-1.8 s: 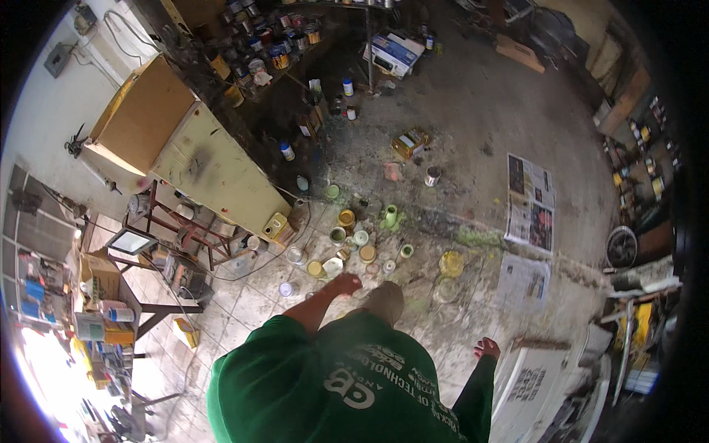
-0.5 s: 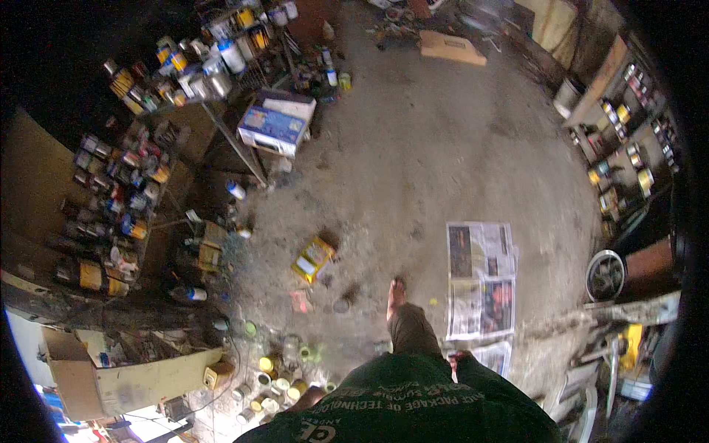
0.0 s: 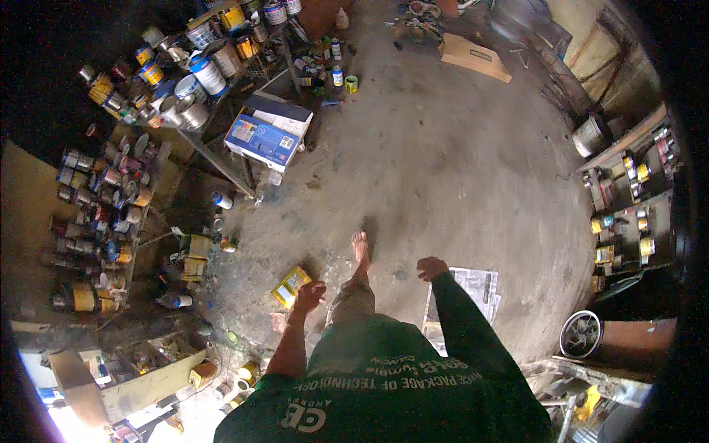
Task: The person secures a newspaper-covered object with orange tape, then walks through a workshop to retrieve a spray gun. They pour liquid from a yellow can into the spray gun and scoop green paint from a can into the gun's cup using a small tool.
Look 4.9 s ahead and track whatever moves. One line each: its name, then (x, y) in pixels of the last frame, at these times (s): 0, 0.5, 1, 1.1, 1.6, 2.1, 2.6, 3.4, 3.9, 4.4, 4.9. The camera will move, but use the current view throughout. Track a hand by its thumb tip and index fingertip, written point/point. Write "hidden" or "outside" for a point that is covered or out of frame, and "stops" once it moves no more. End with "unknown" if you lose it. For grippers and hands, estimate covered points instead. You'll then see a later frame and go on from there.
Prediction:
left hand: (324, 288)/(325, 288) (321, 206)/(317, 211) (348, 127)/(347, 130) (354, 129)/(354, 132) (361, 89)/(361, 91) (352, 49)/(351, 50) (375, 49)/(375, 52) (292, 39)/(287, 44) (266, 38)/(260, 42) (260, 41)/(253, 44) (274, 33)/(267, 37)
right hand: (419, 262)/(417, 261) (464, 248)/(463, 254) (449, 137)/(449, 143) (459, 103)/(457, 108) (427, 68)/(427, 72) (432, 43)/(431, 46) (413, 20)/(412, 25) (386, 7)/(388, 11) outside/(385, 4) outside/(381, 1) (373, 2)/(377, 7)

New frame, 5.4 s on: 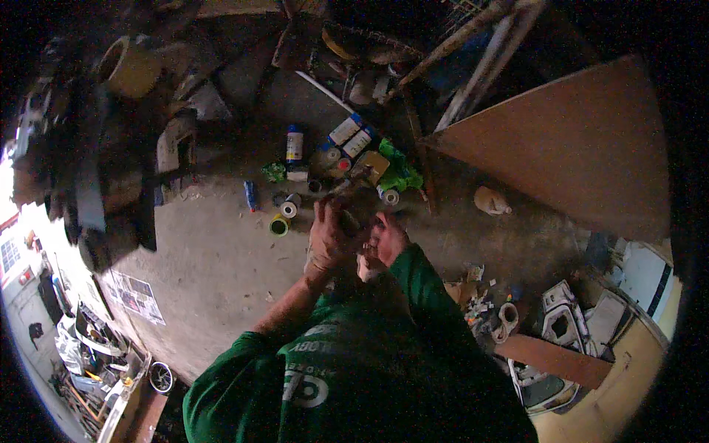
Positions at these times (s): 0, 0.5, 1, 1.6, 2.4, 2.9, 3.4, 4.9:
metal spray gun with cup: (354, 199) (349, 330) (295, 345) (250, 352) (166, 348) (139, 348) (123, 355) (80, 303)
small round metal spray gun cap: hidden hidden hidden hidden (154, 273) (124, 302) (110, 305) hidden
left hand: (364, 225)/(345, 198) (340, 343)/(311, 324) (292, 361)/(278, 353) (262, 363)/(241, 359) (173, 354)/(171, 355) (142, 347)/(144, 347) (125, 352)/(125, 348) (90, 306)/(87, 304)
right hand: (386, 208)/(371, 210) (353, 310)/(342, 317) (310, 346)/(294, 319) (261, 353)/(246, 340) (161, 285)/(150, 267) (130, 312)/(122, 298) (113, 313)/(108, 300) (76, 308)/(75, 303)

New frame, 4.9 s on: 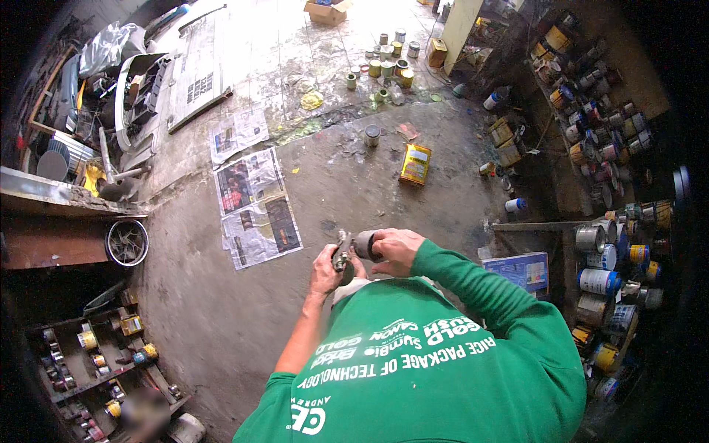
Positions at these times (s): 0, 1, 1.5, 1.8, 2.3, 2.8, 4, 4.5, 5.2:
metal spray gun with cup: (354, 247) (306, 168) (288, 87) (277, 58) (266, 8) (268, 8) (267, 4) (255, 12) outside
small round metal spray gun cap: hidden hidden (335, 77) (311, 33) outside hidden hidden hidden hidden
left hand: (344, 262)/(338, 248) (290, 177)/(287, 164) (278, 81)/(281, 77) (274, 46)/(284, 50) (269, 4)/(279, 11) (268, 3)/(277, 8) outside (259, 5)/(266, 12) outside
right hand: (376, 268)/(380, 257) (351, 125)/(356, 119) (333, 71)/(327, 73) (313, 32)/(308, 31) outside outside outside/(288, 2) (278, 2)/(278, 3) outside

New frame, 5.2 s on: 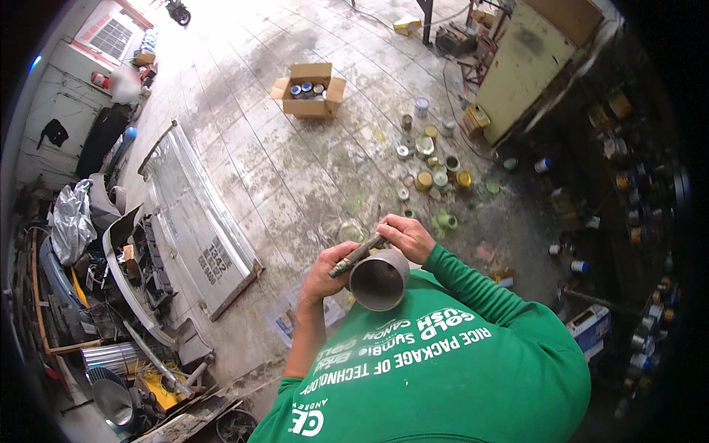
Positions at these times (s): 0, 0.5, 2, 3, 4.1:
metal spray gun with cup: (372, 272) (356, 135) outside outside outside
left hand: (362, 269)/(364, 251) (344, 132)/(346, 119) outside outside outside
right hand: (382, 226)/(382, 235) (353, 99)/(362, 122) outside outside outside

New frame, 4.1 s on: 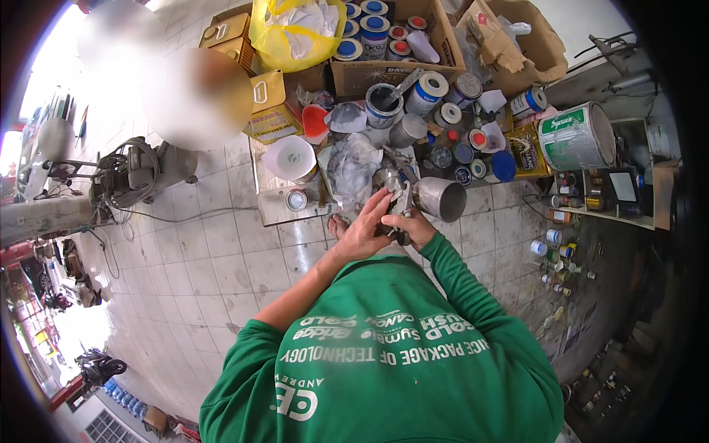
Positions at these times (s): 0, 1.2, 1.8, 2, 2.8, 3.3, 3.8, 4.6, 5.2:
metal spray gun with cup: (427, 200) (347, 224) (247, 191) (234, 194) (238, 196) (359, 251) (406, 317) (388, 293) (371, 287)
yellow rectangular thinner can: (273, 109) (246, 94) (146, 172) (145, 188) (151, 183) (214, 114) (250, 109) (234, 116) (234, 116)
left hand: (385, 238)/(392, 194) (246, 119)/(232, 84) (134, 188)/(153, 117) (140, 203)/(159, 139) (144, 203)/(165, 136) (207, 132)/(195, 89) (238, 116)/(221, 84) (236, 158)/(229, 140) (301, 182)/(307, 143)
right hand: (386, 218)/(380, 201) (320, 248)/(333, 231) (253, 230)/(271, 211) (245, 230)/(261, 211) (245, 232)/(260, 214) (330, 260)/(338, 250) (374, 302)/(381, 304) (363, 285)/(369, 280) (344, 282)/(351, 280)

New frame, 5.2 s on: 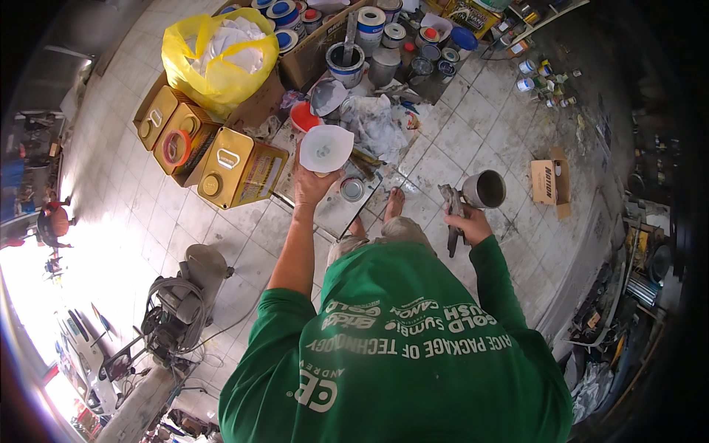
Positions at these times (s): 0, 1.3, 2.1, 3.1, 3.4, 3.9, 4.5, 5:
metal spray gun with cup: (474, 197) (471, 199) (361, 182) (331, 153) stops
cup with white paper strainer: (326, 150) (295, 122) stops
left hand: (342, 173)/(318, 140) (323, 152)/(289, 141) (312, 178)/(281, 161) (321, 196)/(320, 185) (284, 418)/(372, 352) (177, 427)/(205, 411) (352, 243)/(341, 241) (450, 180)/(435, 180)
right hand: (447, 217)/(448, 212) (448, 227)/(452, 219) (355, 218)/(362, 204) (332, 195)/(342, 189) (348, 209)/(353, 195) (338, 201)/(341, 181) (425, 226)/(428, 215) (497, 239)/(496, 245)

